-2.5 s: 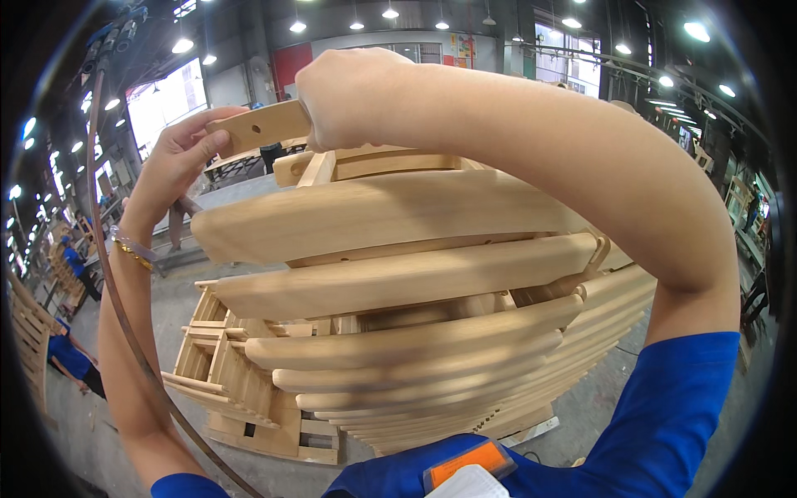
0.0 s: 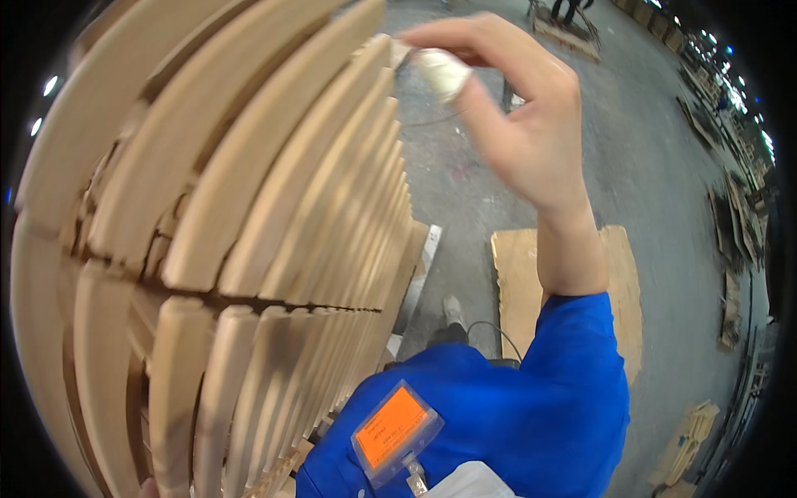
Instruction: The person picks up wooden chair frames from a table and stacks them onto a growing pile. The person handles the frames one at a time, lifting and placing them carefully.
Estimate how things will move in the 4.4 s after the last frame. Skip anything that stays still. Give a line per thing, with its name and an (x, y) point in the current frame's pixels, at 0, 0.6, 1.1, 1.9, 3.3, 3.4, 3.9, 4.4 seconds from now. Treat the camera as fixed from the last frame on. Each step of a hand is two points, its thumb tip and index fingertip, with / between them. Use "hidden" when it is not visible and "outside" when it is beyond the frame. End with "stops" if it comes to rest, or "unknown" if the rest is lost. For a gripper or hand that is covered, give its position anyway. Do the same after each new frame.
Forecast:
right hand: (445, 82)/(426, 59) (501, 311)/(507, 317) (511, 269)/(511, 276) (497, 143)/(499, 146) (286, 98)/(288, 99) (276, 102)/(279, 104) (219, 127)/(223, 127) (194, 170)/(197, 168)

